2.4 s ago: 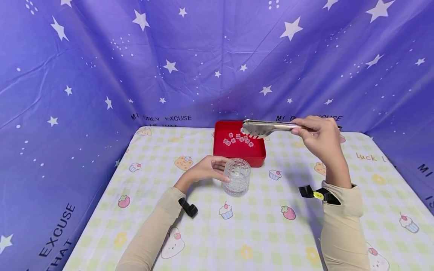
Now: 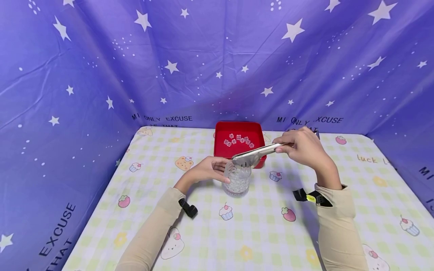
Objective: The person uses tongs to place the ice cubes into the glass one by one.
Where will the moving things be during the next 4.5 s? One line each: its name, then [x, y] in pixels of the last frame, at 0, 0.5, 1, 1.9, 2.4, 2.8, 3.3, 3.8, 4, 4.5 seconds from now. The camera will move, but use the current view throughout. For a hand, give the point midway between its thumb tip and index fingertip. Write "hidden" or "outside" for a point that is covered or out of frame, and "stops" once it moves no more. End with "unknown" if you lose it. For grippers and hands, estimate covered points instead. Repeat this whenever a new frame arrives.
metal tongs: [264, 151] [267, 141] [273, 136] [267, 133] [258, 127] [255, 127] [254, 127] [253, 128] [254, 127] [260, 123]
clear ice cube: [234, 142] [234, 142] [234, 142] [234, 142] [234, 142] [234, 142] hidden hidden hidden [231, 130]
right hand: [279, 149] [282, 140] [285, 133] [278, 130] [269, 125] [265, 125] [265, 127] [264, 127] [265, 126] [269, 120]

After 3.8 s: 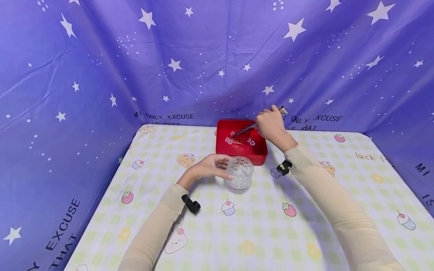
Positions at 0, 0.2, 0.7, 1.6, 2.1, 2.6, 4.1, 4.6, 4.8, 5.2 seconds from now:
metal tongs: [254, 126] [255, 125] [261, 121] [265, 123] [268, 130] [269, 134] [263, 142] [263, 141] [263, 136] [263, 122]
clear ice cube: hidden hidden [232, 128] [233, 132] [236, 144] [238, 152] hidden hidden hidden hidden
right hand: [265, 125] [266, 124] [271, 118] [281, 120] [283, 125] [283, 130] [274, 140] [275, 137] [276, 133] [275, 121]

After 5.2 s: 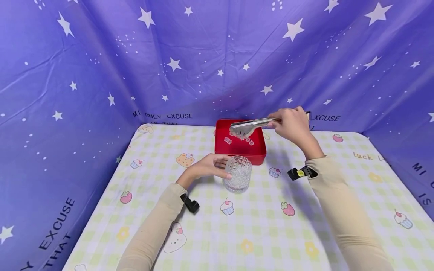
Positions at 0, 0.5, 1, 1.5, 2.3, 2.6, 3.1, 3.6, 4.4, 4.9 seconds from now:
metal tongs: [262, 122] [263, 122] [259, 127] [255, 130] [254, 131] [255, 131] [259, 129] [265, 125] [271, 121] [271, 119]
clear ice cube: [229, 142] [229, 142] [229, 142] [229, 142] [228, 141] [230, 140] [233, 138] [235, 131] [238, 123] [238, 120]
right hand: [274, 121] [274, 120] [269, 126] [265, 130] [264, 132] [266, 132] [270, 129] [276, 125] [283, 119] [285, 117]

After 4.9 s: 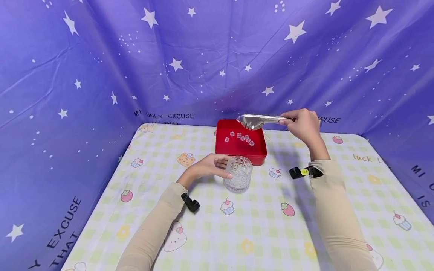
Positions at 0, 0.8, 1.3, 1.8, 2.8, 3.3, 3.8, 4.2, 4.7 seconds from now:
metal tongs: [272, 120] [272, 128] [271, 133] [272, 136] [270, 139] [271, 136] [270, 124] [269, 120] [267, 122]
clear ice cube: [239, 120] [238, 133] [239, 142] [239, 148] hidden hidden hidden hidden hidden
right hand: [286, 118] [286, 125] [286, 129] [286, 131] [284, 134] [284, 133] [284, 122] [281, 119] [277, 120]

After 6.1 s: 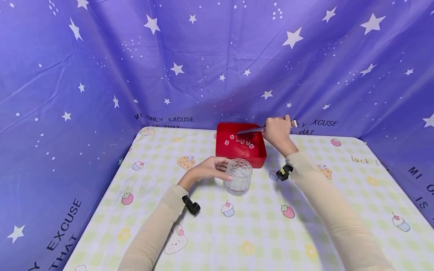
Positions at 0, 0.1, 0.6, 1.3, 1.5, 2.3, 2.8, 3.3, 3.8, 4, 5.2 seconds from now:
metal tongs: [262, 129] [261, 129] [259, 131] [256, 132] [256, 132] [257, 132] [261, 129] [266, 133] [270, 133] stops
clear ice cube: [238, 139] [238, 139] [236, 140] [233, 140] [233, 140] [232, 140] [233, 135] [236, 132] [239, 129] [240, 130] [238, 137]
right hand: [274, 130] [274, 131] [270, 133] [268, 133] [267, 133] [268, 132] [271, 130] [276, 132] [282, 132] stops

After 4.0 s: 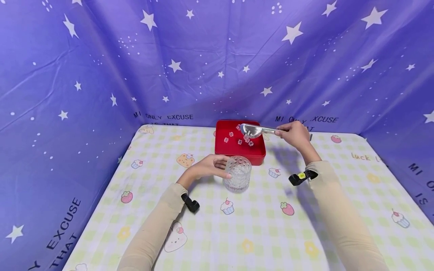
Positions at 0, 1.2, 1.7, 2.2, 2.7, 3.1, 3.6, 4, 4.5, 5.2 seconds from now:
clear ice cube: [239, 127] [237, 134] [238, 140] [238, 145] hidden hidden hidden hidden hidden hidden

